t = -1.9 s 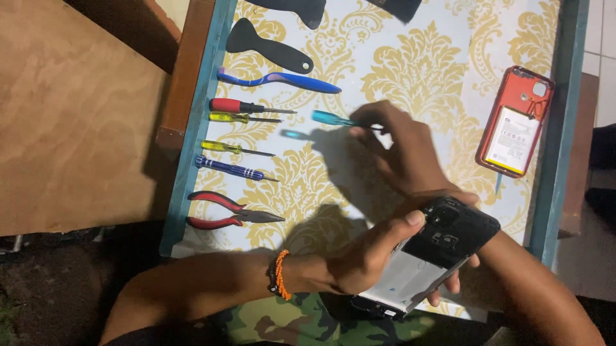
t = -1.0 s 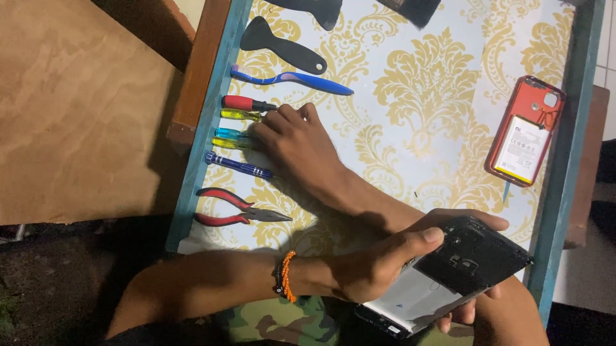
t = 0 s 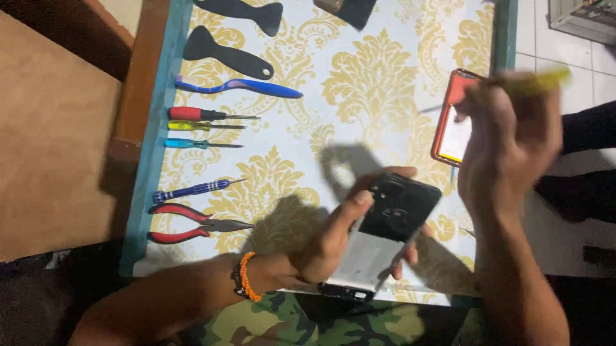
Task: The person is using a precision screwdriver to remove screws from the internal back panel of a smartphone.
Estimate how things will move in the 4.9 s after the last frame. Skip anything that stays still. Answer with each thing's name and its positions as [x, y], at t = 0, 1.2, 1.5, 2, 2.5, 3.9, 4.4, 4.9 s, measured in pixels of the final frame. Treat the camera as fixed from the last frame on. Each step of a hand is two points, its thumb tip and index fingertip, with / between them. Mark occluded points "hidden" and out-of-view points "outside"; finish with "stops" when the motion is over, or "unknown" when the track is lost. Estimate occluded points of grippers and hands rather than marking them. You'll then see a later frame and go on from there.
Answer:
yellow handled screwdriver: [510, 86] [467, 228] [460, 224] [461, 216] [457, 207] [460, 203] stops
right hand: [482, 86]/[498, 84] [459, 260]/[453, 221] [455, 239]/[443, 216] [460, 223]/[471, 204] [450, 204]/[538, 232] [458, 240]/[522, 224] [491, 237]/[508, 228] [483, 260]/[539, 222]

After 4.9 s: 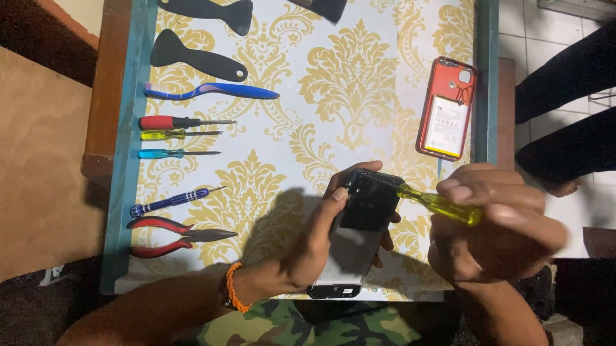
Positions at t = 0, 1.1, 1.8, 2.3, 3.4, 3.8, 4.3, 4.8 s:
black smartphone without back cover: [355, 234] [356, 233] [354, 228] [353, 225] [353, 226] [346, 219] [332, 203] [328, 199]
yellow handled screwdriver: [422, 199] [419, 199] [409, 178] [407, 178] [418, 176] [454, 139] [445, 102] [421, 121]
tiny black screw: hidden hidden hidden hidden hidden [391, 153] [393, 124] [377, 110]
left hand: [343, 191]/[379, 168] [342, 190]/[377, 168] [339, 182]/[371, 159] [337, 182]/[369, 155] [338, 181]/[370, 159] [327, 176]/[358, 151] [321, 163]/[335, 130] [316, 161]/[328, 126]
right hand: [450, 256]/[502, 216] [458, 245]/[489, 220] [432, 199]/[469, 187] [435, 198]/[457, 185] [425, 187]/[482, 188] [471, 130]/[527, 115] [456, 97]/[478, 77] [422, 136]/[424, 120]

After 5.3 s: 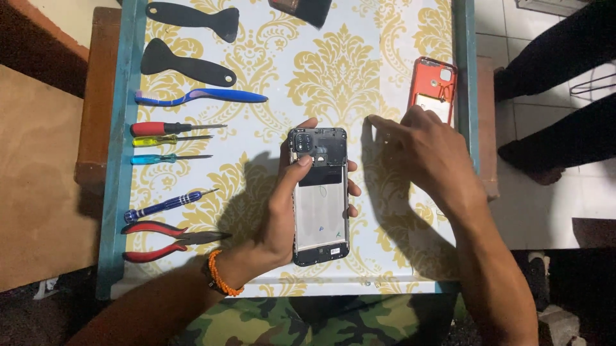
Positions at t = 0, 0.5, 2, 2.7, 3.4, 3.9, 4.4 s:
black smartphone without back cover: [320, 196] [319, 197] [333, 207] [337, 212] stops
yellow handled screwdriver: hidden hidden [427, 169] [402, 177] [400, 184] [392, 180] [391, 175]
left hand: [309, 159]/[319, 126] [309, 161]/[319, 126] [313, 169]/[338, 138] [321, 177]/[348, 146] stops
right hand: [404, 143]/[370, 118] [406, 146]/[375, 114] [447, 190]/[467, 167] [407, 194]/[400, 174] [399, 202]/[408, 182] [413, 194]/[458, 196] [412, 189]/[452, 197]

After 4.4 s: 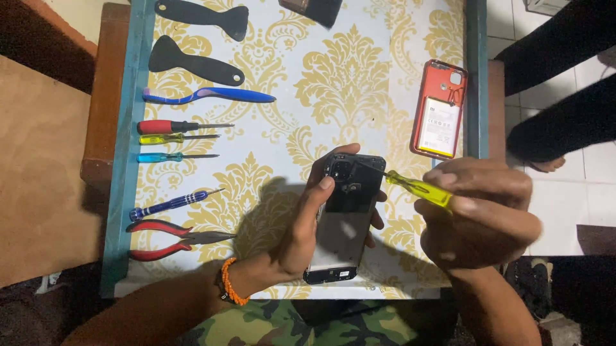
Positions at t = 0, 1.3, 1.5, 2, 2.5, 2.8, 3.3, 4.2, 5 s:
yellow handled screwdriver: [402, 182] [400, 174] [402, 173] [402, 175] [401, 177] [400, 173] [399, 176] [397, 171] [402, 168]
right hand: [424, 196]/[467, 207] [409, 207]/[453, 193] [428, 194]/[482, 190] [423, 194]/[459, 196] [418, 195]/[460, 198] [429, 192]/[447, 197] [400, 208]/[449, 194] [425, 198]/[437, 172] [414, 178]/[464, 172]

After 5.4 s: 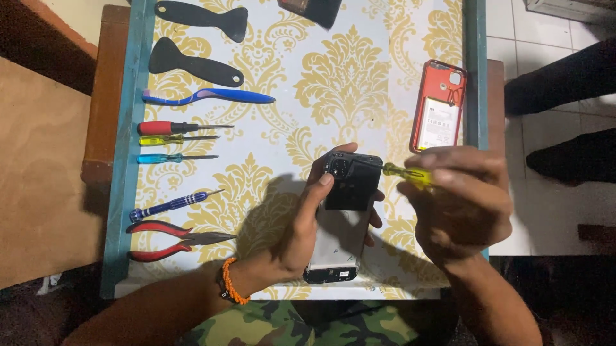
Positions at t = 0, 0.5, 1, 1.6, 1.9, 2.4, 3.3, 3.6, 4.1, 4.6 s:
black smartphone without back cover: [343, 217] [343, 218] [331, 205] [322, 197] [324, 199] [325, 202] stops
yellow handled screwdriver: [398, 171] [403, 173] [430, 134] [419, 122] [409, 140] hidden hidden hidden hidden hidden
tiny black screw: hidden hidden [370, 139] [375, 117] [377, 121] hidden hidden hidden hidden hidden
left hand: [328, 175]/[357, 149] [328, 176]/[357, 149] [312, 166]/[333, 136] [297, 155]/[320, 126] [299, 156]/[322, 127] [303, 158]/[326, 129] stops
right hand: [416, 201]/[440, 178] [409, 182]/[445, 186] [438, 135]/[478, 126] [420, 125]/[427, 126] [426, 162]/[397, 129] [413, 144]/[383, 121] [403, 144]/[377, 120] [398, 139]/[380, 114] [387, 124]/[383, 126] [385, 122]/[387, 112]

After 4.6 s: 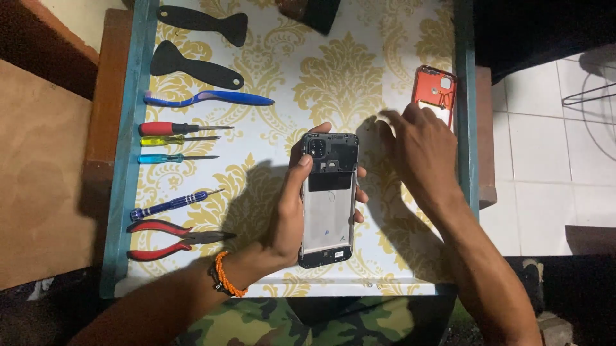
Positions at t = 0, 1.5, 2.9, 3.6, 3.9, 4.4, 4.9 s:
black smartphone without back cover: [328, 200] [333, 199] [338, 204] stops
yellow handled screwdriver: hidden [493, 144] [413, 153] [405, 157] stops
left hand: [308, 158]/[330, 131] [314, 156]/[335, 130] [320, 162]/[345, 135] [322, 162]/[344, 138] stops
right hand: [382, 123]/[384, 114] [498, 144]/[468, 131] [430, 162]/[444, 145] [408, 168]/[421, 150] [413, 164]/[453, 162] [415, 162]/[445, 167] [430, 186]/[459, 171]

